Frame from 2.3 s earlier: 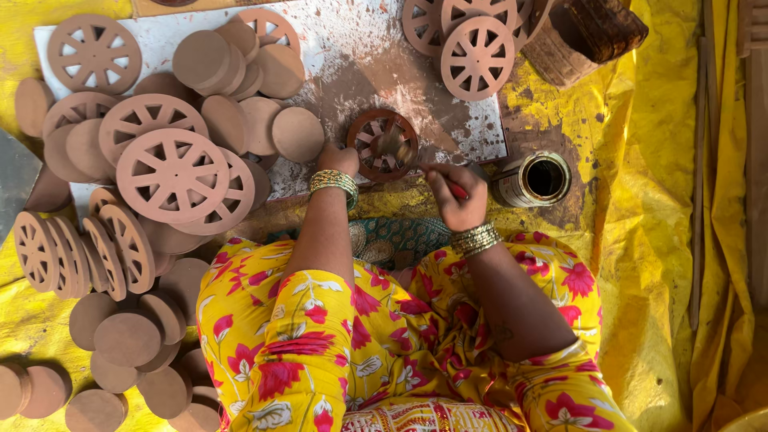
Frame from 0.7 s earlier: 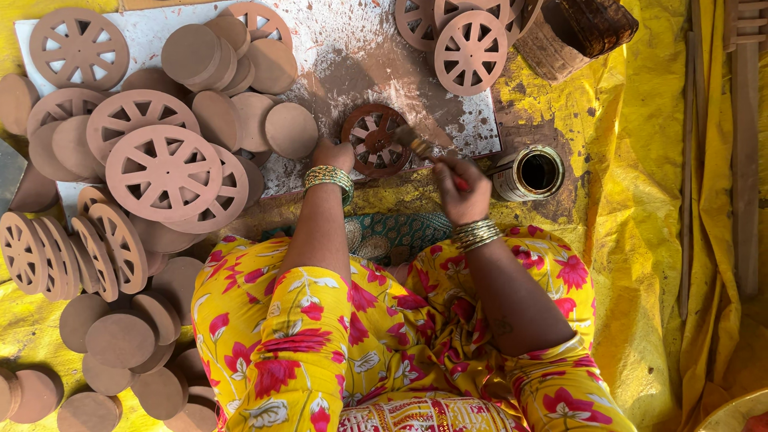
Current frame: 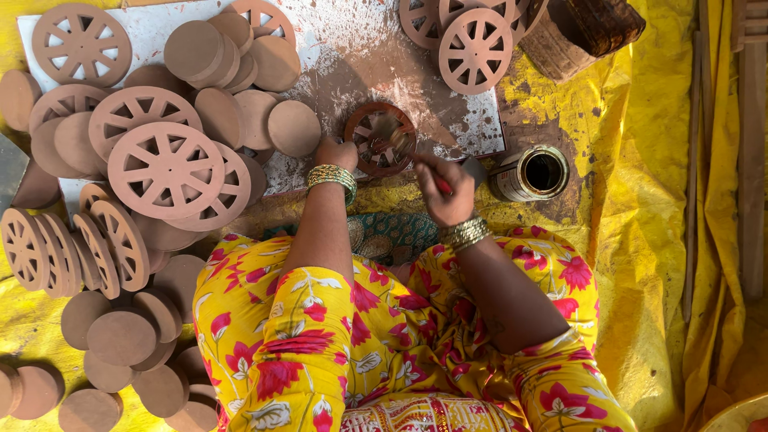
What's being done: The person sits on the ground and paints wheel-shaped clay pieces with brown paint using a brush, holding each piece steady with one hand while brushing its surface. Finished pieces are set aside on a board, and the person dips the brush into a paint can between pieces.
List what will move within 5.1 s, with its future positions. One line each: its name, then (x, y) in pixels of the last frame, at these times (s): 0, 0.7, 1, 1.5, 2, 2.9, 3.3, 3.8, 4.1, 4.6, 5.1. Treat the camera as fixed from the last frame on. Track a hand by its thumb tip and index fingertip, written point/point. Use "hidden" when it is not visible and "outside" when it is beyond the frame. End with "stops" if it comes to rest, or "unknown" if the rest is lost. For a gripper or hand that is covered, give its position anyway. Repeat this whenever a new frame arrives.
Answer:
red-handled paintbrush: (420, 161) (424, 159) (405, 144) (395, 151) (389, 156) (391, 163) (401, 176) (392, 173) (385, 176) (410, 184) (426, 163)
left hand: (347, 147)/(337, 144) (353, 144)/(342, 139) (355, 144)/(342, 137) (356, 142)/(347, 138) (354, 142)/(345, 137) (348, 144)/(342, 137) (351, 129)/(345, 137) (351, 118)/(349, 139) (351, 117)/(349, 138) (351, 118)/(349, 139) (349, 133)/(349, 138)
right hand: (421, 164)/(418, 156) (427, 162)/(428, 156) (407, 152)/(407, 136) (401, 164)/(401, 144) (391, 170)/(393, 150) (394, 181)/(395, 162) (410, 193)/(406, 177) (404, 198)/(401, 180) (399, 200)/(397, 184) (420, 201)/(420, 189) (432, 182)/(431, 165)

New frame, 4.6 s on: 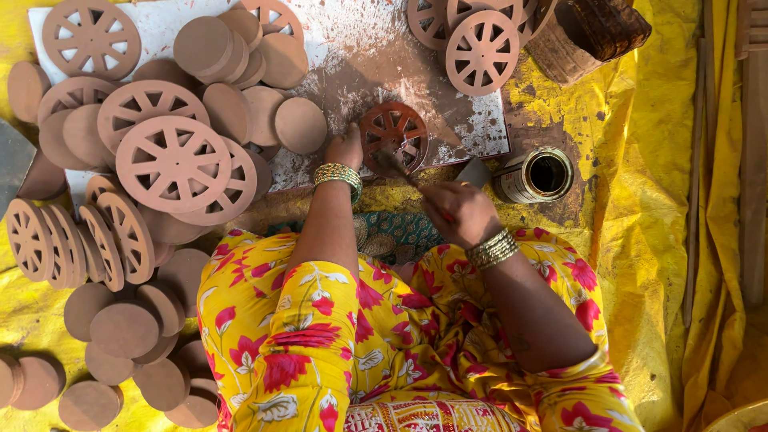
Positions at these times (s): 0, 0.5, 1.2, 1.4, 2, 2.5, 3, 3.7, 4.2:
red-handled paintbrush: (414, 184) (430, 163) (443, 158) (432, 160) (429, 186) (424, 190) (421, 183) (430, 176) (437, 178)
left hand: (356, 117)/(353, 138) (353, 133)/(353, 138) (351, 143)/(346, 138) stops
right hand: (424, 201)/(423, 189) (436, 182)/(435, 166) (447, 171)/(452, 156) (435, 174)/(437, 158) (434, 195)/(432, 183) (430, 205)/(429, 189) (430, 205)/(425, 189) (433, 191)/(433, 174) (441, 190)/(441, 178)

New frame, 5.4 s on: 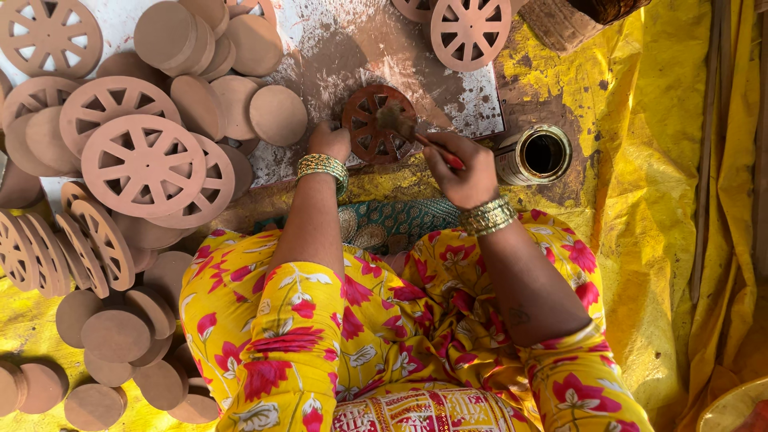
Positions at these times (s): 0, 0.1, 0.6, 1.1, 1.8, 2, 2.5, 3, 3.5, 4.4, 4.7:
red-handled paintbrush: (422, 139) (421, 141) (429, 161) (442, 162) (421, 166) (427, 135) (400, 135) (423, 136) (419, 150) (423, 121) (443, 155)
left hand: (342, 131)/(335, 127) (342, 130)/(332, 124) (344, 129)/(336, 125) (346, 129)/(339, 124) (348, 122)/(345, 126) (350, 121)/(345, 125) (342, 104)/(339, 122) (340, 106)/(344, 128) (335, 103)/(343, 128) (326, 100)/(337, 134) (342, 100)/(348, 120)
right hand: (430, 152)/(432, 136) (431, 151)/(432, 137) (439, 169)/(437, 157) (454, 168)/(454, 154) (437, 176)/(431, 164) (435, 151)/(438, 134) (412, 159)/(411, 136) (437, 154)/(430, 135) (434, 166)/(427, 147) (429, 134)/(429, 116) (457, 168)/(458, 156)

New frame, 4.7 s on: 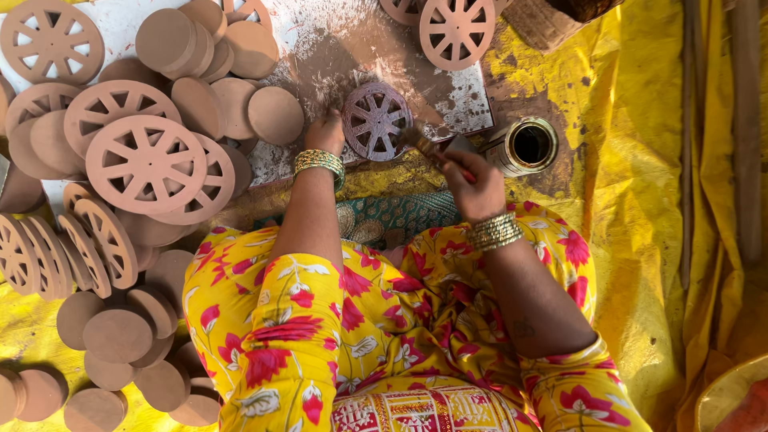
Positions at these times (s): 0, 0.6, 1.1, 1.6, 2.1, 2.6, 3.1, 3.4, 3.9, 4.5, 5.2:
small spoked clay wheel: (377, 121) (393, 94) (351, 108) (326, 111) (330, 112) (342, 112) (349, 107) (356, 105) (359, 104) stops
red-handled paintbrush: (436, 155) (484, 172) (465, 177) (458, 181) (529, 168) (536, 148) (547, 152) (549, 150) (553, 147) stops
left hand: (336, 106)/(342, 126) (383, 97)/(370, 89) (343, 106)/(346, 98) (302, 94)/(291, 86) (301, 95)/(292, 91) (311, 97)/(306, 94) (321, 93)/(312, 102) (328, 90)/(319, 99) (333, 88)/(324, 97) (343, 88)/(339, 100) (349, 91)/(335, 99)
right hand: (450, 167)/(450, 155) (520, 199)/(510, 183) (490, 197)/(481, 182) (484, 201)/(475, 186) (533, 174)/(535, 164) (544, 149)/(544, 144) (558, 158)/(557, 153) (563, 153)/(562, 148) (563, 153)/(565, 146) stops

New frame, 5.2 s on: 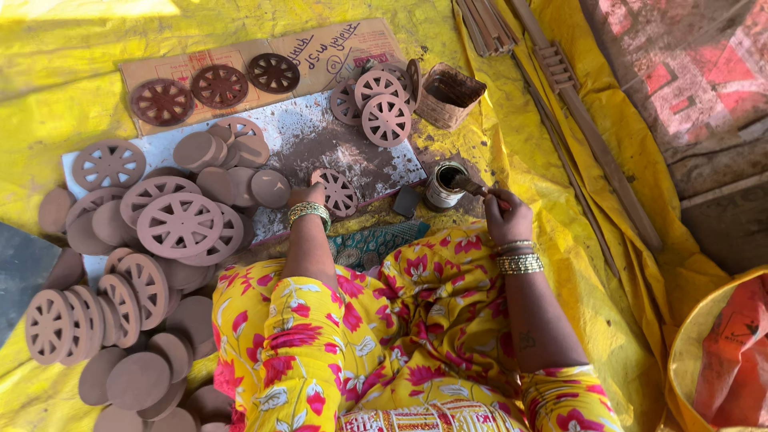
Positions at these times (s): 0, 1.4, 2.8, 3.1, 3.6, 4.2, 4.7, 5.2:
small spoked clay wheel: (334, 193) (335, 210) (339, 210) (340, 208) (342, 209) (342, 217) (345, 217) (349, 217)
red-handled paintbrush: (482, 193) (377, 201) (357, 208) (374, 204) (381, 210) (390, 219) (393, 227) (394, 232)
left hand: (321, 185)/(311, 194) (297, 184)/(301, 200) (311, 195)/(308, 198) (313, 195)/(311, 198) (314, 194)/(311, 197) (312, 204)/(308, 207) (317, 205)/(314, 208) (322, 205)/(316, 207)
right hand: (491, 196)/(491, 191) (398, 208)/(388, 203) (365, 227)/(366, 213) (379, 214)/(380, 205) (389, 221)/(391, 213) (398, 226)/(398, 217) (401, 235)/(399, 225) (402, 240)/(401, 233)

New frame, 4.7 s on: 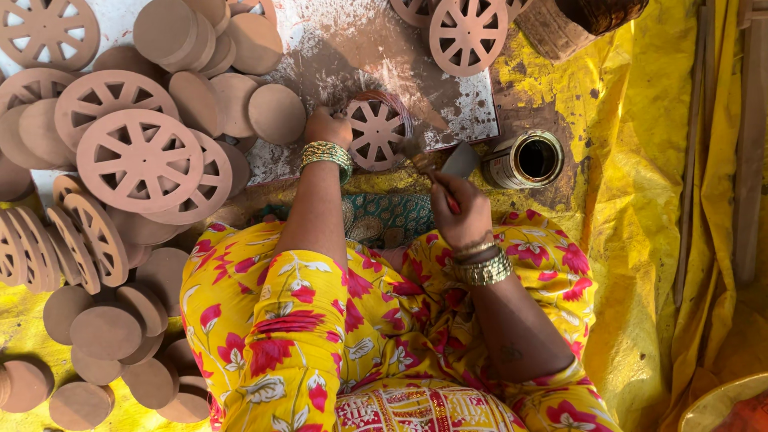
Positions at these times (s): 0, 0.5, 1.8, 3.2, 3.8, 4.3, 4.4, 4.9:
red-handled paintbrush: (430, 174) (430, 179) (412, 183) (427, 181) (386, 189) (401, 183) (416, 188) (407, 156)
left hand: (344, 109)/(339, 109) (350, 111)/(342, 110) (347, 106)/(339, 105) (345, 115)/(340, 118) (344, 110)/(344, 117) (341, 96)/(345, 112) (343, 97)/(348, 118) (342, 88)/(344, 116)
right hand: (437, 187)/(438, 172) (437, 192)/(438, 181) (416, 196)/(418, 190) (440, 195)/(438, 179) (395, 218)/(389, 198) (416, 203)/(412, 187) (422, 200)/(418, 183) (418, 168)/(414, 164)

